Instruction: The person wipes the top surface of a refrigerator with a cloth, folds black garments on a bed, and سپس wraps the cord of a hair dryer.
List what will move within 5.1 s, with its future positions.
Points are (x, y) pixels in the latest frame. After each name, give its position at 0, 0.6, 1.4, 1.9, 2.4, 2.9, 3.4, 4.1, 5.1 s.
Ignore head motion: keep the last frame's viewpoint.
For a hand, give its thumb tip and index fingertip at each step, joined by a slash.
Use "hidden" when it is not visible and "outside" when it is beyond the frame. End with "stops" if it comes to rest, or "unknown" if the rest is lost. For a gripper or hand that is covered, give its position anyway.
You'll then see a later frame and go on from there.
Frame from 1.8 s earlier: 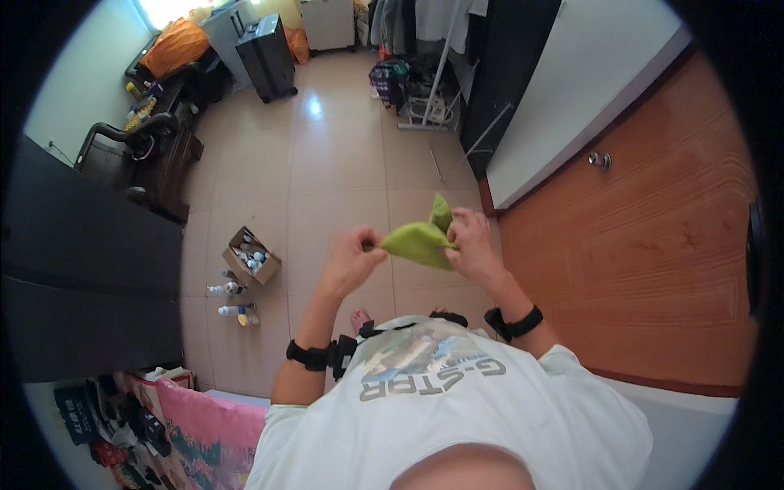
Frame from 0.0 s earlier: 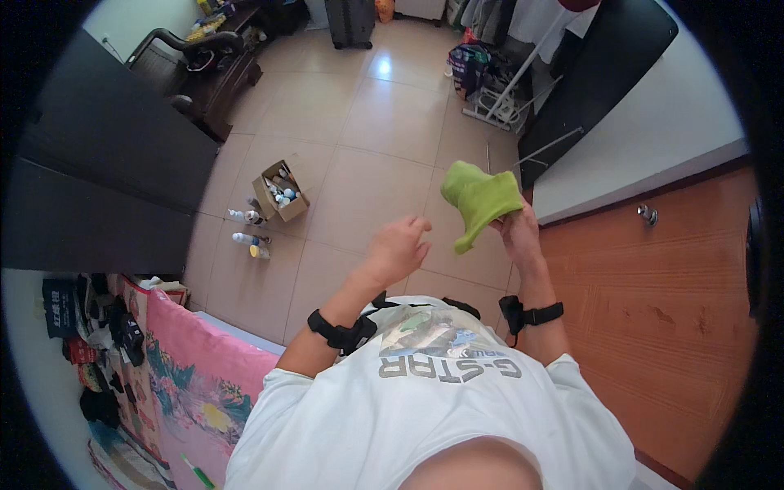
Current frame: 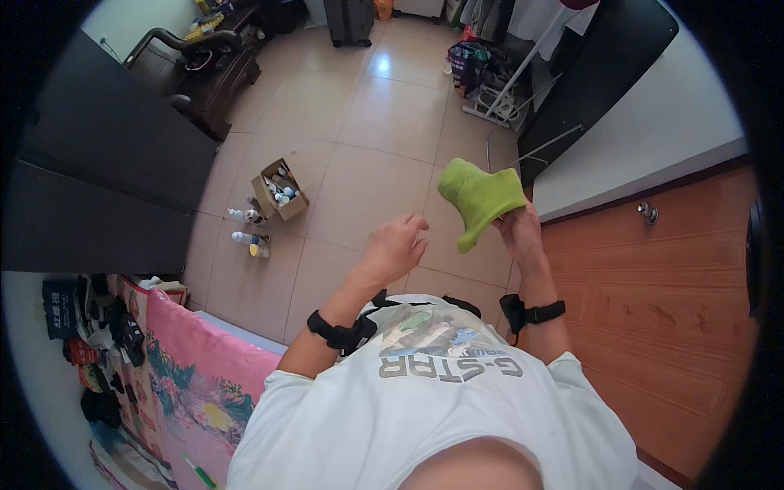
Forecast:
green cloth: (480, 197) (445, 235) (444, 226) (422, 232) (412, 226) (417, 221) (419, 224) (473, 270) hidden
left hand: (423, 239)/(420, 227) (430, 230)/(421, 222) (420, 229)/(404, 199) (396, 242)/(396, 229) (408, 227)/(405, 216) (415, 200)/(427, 194) (414, 191)/(427, 193) (325, 299)/(328, 302) (277, 316)/(281, 318)
right hand: (515, 190)/(498, 181) (462, 226)/(446, 216) (471, 213)/(452, 206) (466, 222)/(456, 215) (431, 245)/(426, 207) (428, 245)/(430, 188) (417, 234)/(418, 197) (475, 273)/(477, 249) (460, 258)/(458, 255)

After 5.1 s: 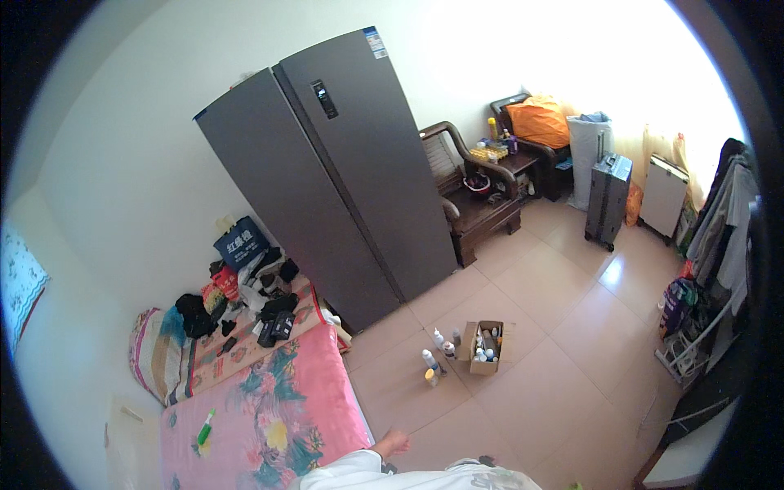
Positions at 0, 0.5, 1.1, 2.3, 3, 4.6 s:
green cloth: hidden hidden (598, 470) (626, 419) (580, 392) (491, 359)
left hand: (409, 436)/(410, 439) (434, 446)/(437, 451) (421, 462)/(422, 467) (467, 453)/(468, 457) (450, 483)/(451, 489) (371, 454)/(373, 457)
right hand: outside/(570, 489) (597, 474)/(590, 477) (627, 435)/(627, 439) (625, 423)/(624, 419) (582, 387)/(582, 384) (484, 358)/(486, 358)

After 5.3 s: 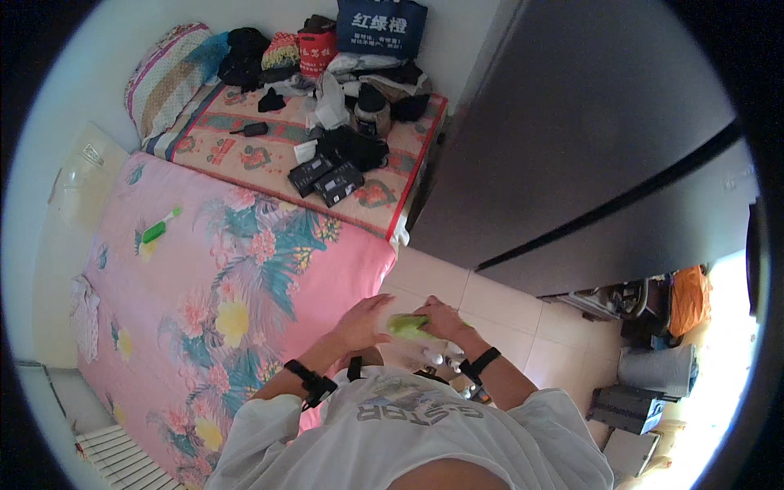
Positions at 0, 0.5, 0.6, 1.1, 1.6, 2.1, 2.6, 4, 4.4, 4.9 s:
green cloth: (408, 326) (426, 279) (424, 257) (393, 156) outside (488, 75) outside (445, 174) (490, 56) (439, 165)
left hand: (390, 337)/(391, 299) (419, 284)/(424, 262) (412, 266)/(412, 248) (385, 171)/(374, 148) (467, 5)/outside (470, 107)/(483, 78) (526, 19)/outside (447, 184)/(447, 178) (481, 84)/(490, 56) (435, 174)/(444, 160)
right hand: (423, 331)/(418, 310) (438, 263)/(445, 241) (462, 228)/(466, 205) (531, 146)/(541, 160) (574, 92)/(579, 109) (553, 68)/(571, 92) (558, 75)/(563, 83) (584, 90)/(587, 92) (590, 94)/(590, 98) (563, 69)/(567, 86)

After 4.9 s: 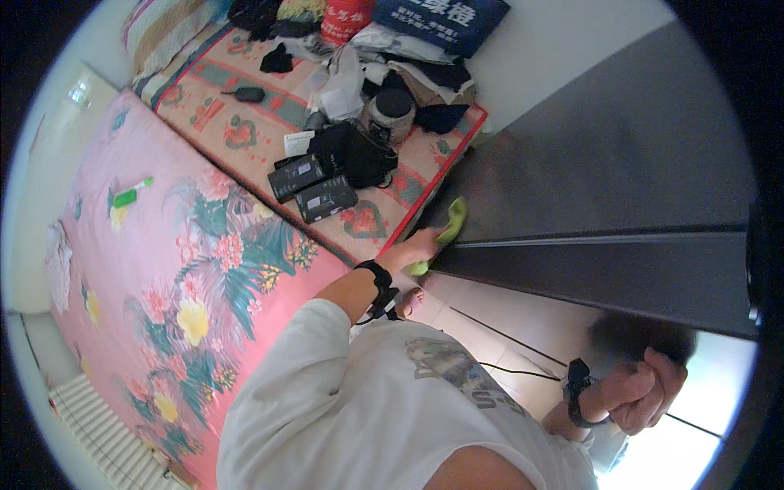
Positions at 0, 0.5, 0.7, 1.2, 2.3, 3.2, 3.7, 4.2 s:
green cloth: (446, 233) (575, 256) (534, 253) (461, 238) (437, 260) (401, 308) (402, 330) (395, 318)
black product box: (326, 198) (326, 198) (326, 198) (326, 198) (326, 198) (326, 198) (346, 204) (350, 202)
left hand: (437, 245)/(454, 226) (519, 288)/(578, 253) (494, 278)/(539, 246) (444, 266)/(467, 241) (432, 271)/(445, 259) (337, 238)/(325, 231) (341, 228)/(317, 220) (305, 191)/(288, 160)
right hand: (655, 371)/(642, 366) (661, 374)/(652, 363) (662, 376)/(654, 368) (660, 383)/(653, 377) (656, 364)/(647, 356) (413, 319)/(408, 290) (409, 343)/(412, 317) (399, 326)/(404, 301)

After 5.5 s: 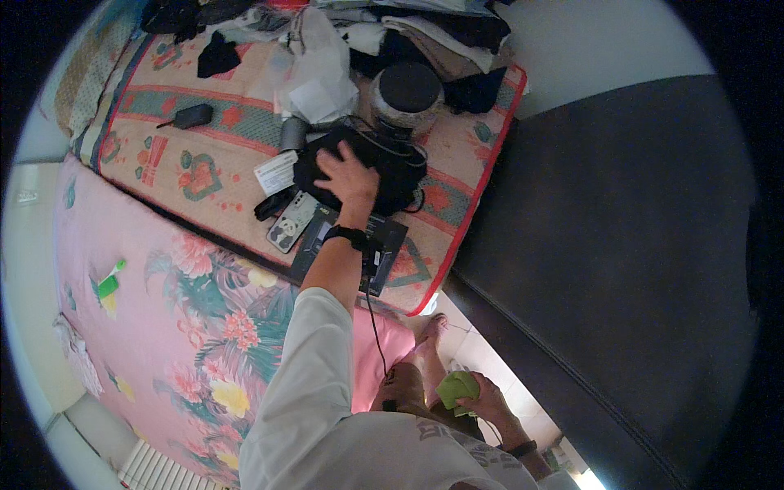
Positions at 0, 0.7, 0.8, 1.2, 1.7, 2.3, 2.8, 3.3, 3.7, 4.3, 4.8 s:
green cloth: (457, 391) (459, 385) (460, 386) (458, 390) (465, 400) (477, 390) (485, 365) (480, 329) (466, 322) (453, 352) (437, 351)
black shorts: (365, 169) (365, 169) (365, 169) (365, 169) (357, 160) (211, 180) (249, 382) (287, 387) stops
dark navy garment: (316, 165) (316, 165) (316, 165) (316, 165) (323, 161) (265, 152) (256, 367) (270, 381) stops
left hand: (367, 170)/(339, 148) (361, 206)/(353, 191) (359, 204)/(349, 193) (386, 191)/(377, 160) (357, 166)/(362, 151) (221, 232)/(171, 225) (270, 402)/(247, 396) (387, 465)/(381, 459) outside (327, 422)/(318, 414) (304, 399)/(299, 386)
right hand: (457, 404)/(468, 375) (462, 399)/(475, 371) (462, 399)/(475, 372) (460, 400)/(472, 376) (462, 409)/(475, 387) (475, 406)/(488, 381) (488, 385)/(494, 358) (486, 352)/(491, 325) (473, 342)/(475, 320) (474, 393)/(478, 383) (451, 443)/(454, 435)

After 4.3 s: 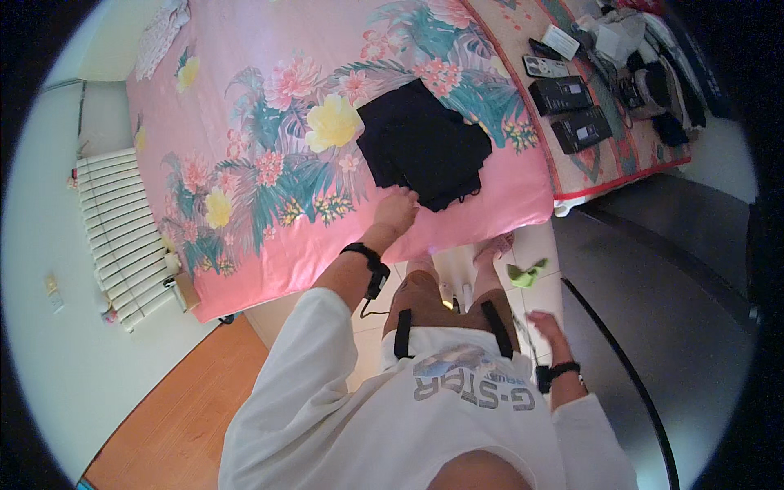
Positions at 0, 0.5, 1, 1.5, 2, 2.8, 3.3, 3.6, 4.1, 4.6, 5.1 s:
green cloth: (527, 273) (516, 259) stops
black shorts: (426, 147) (427, 144) (399, 164) (376, 213) (391, 256) (345, 294) (217, 177) (236, 174) (369, 193) (351, 189) (343, 213)
left hand: (417, 215)/(413, 201) (417, 176)/(420, 164) (353, 175)/(373, 162) (327, 228)/(356, 200) (357, 234)/(367, 231) (325, 321)/(325, 303) (163, 182)/(156, 171) (244, 245)/(250, 234) (337, 200)/(330, 200) (327, 156)/(318, 158) (387, 270)/(376, 251)
right hand: (524, 318)/(528, 314) (470, 351)/(475, 347) (460, 218)/(458, 219) (449, 207)/(426, 221) (405, 244)/(405, 225) (395, 332)/(398, 314) (281, 114)/(281, 79) (346, 166)/(328, 159) (440, 274)/(436, 261) (413, 252)/(415, 247) (392, 233)/(406, 221)

